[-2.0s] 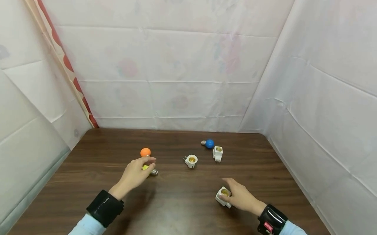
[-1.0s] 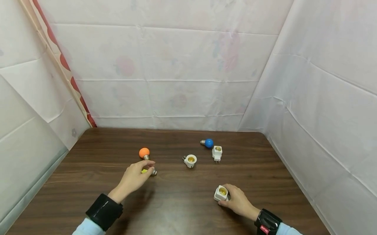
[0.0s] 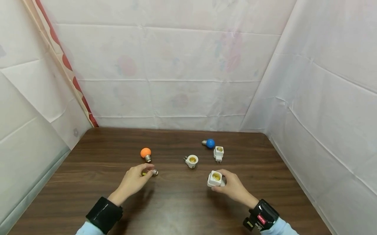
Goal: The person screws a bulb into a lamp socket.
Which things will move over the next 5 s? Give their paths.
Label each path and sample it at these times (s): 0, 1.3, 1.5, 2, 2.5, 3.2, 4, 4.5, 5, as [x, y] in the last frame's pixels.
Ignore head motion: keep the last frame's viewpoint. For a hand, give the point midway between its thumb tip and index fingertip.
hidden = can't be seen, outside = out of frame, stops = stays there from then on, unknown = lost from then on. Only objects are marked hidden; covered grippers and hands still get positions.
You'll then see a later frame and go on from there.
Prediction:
yellow light bulb: [147, 172] [148, 170] [148, 170] [148, 171] [148, 171] [152, 165] [174, 169] [181, 169] [186, 169]
white square plug-in lamp socket: [216, 179] [203, 179] [203, 179] [202, 179] [200, 180] [196, 182] [187, 182] [187, 181] [187, 179]
left hand: [148, 170] [145, 170] [145, 171] [144, 173] [144, 172] [149, 167] [172, 172] [179, 171] [181, 172]
right hand: [208, 182] [196, 182] [196, 182] [195, 182] [192, 182] [188, 185] [179, 185] [178, 182] [178, 178]

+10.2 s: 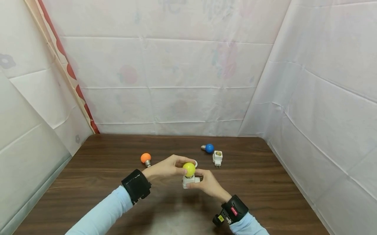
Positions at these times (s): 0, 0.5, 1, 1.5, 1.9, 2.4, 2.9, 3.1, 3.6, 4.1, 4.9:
yellow light bulb: [188, 170] [189, 170] [191, 167] [191, 168] [190, 171] [189, 170] [191, 162] [190, 162] [190, 164] stops
white square plug-in lamp socket: [190, 181] [190, 182] [192, 179] [192, 180] [191, 183] [190, 182] [192, 172] [191, 173] [191, 174] [190, 179] [190, 177]
left hand: [187, 169] [187, 169] [187, 165] [189, 168] [187, 169] [186, 168] [187, 159] [188, 160] [189, 163] [187, 167] [190, 165]
right hand: [181, 180] [182, 180] [184, 178] [184, 180] [183, 181] [182, 181] [184, 172] [183, 171] [183, 174] stops

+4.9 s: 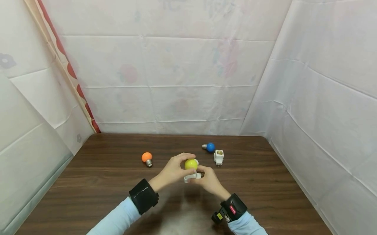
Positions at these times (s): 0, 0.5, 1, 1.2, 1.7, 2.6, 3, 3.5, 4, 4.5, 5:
yellow light bulb: [191, 165] [190, 165] [190, 167] [189, 168] [190, 167] [190, 165] [189, 167] [188, 168] [188, 167] [187, 168] [187, 173]
white square plug-in lamp socket: [191, 177] [191, 177] [191, 178] [190, 179] [190, 179] [191, 176] [189, 178] [189, 179] [188, 179] [188, 180] [187, 185]
left hand: [191, 164] [190, 165] [190, 167] [189, 169] [189, 167] [188, 165] [187, 167] [186, 168] [187, 167] [187, 169] [186, 174]
right hand: [183, 177] [183, 175] [182, 177] [182, 179] [182, 177] [183, 175] [181, 178] [181, 179] [180, 178] [180, 179] [179, 184]

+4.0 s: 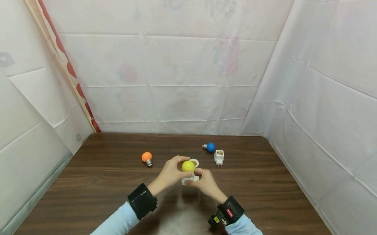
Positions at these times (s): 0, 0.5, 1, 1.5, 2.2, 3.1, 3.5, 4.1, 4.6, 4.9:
yellow light bulb: [188, 167] [188, 168] [187, 173] [187, 172] [187, 172] [186, 176] [187, 173] [188, 171] [187, 173] [186, 174]
white square plug-in lamp socket: [188, 180] [188, 181] [188, 186] [187, 185] [188, 184] [187, 189] [187, 186] [189, 184] [188, 186] [186, 186]
left hand: [187, 167] [187, 169] [186, 174] [187, 173] [187, 173] [185, 178] [187, 174] [187, 172] [186, 174] [185, 175]
right hand: [180, 178] [180, 179] [179, 185] [179, 182] [179, 183] [178, 189] [179, 185] [179, 183] [179, 184] [178, 186]

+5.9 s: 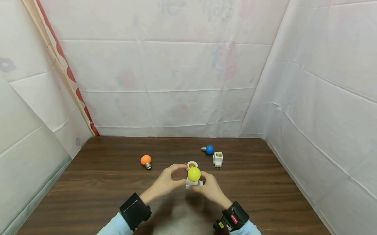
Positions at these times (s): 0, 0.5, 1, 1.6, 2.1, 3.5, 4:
yellow light bulb: [194, 174] [206, 172] [224, 169] [233, 170] stops
white square plug-in lamp socket: [193, 183] [205, 181] [221, 177] [231, 178] stops
left hand: [183, 175] [182, 182] [180, 184] [178, 184] [175, 182] [167, 197] [164, 200]
right hand: [186, 184] [199, 180] [216, 178] [227, 179] [227, 180] [229, 165] [203, 167]

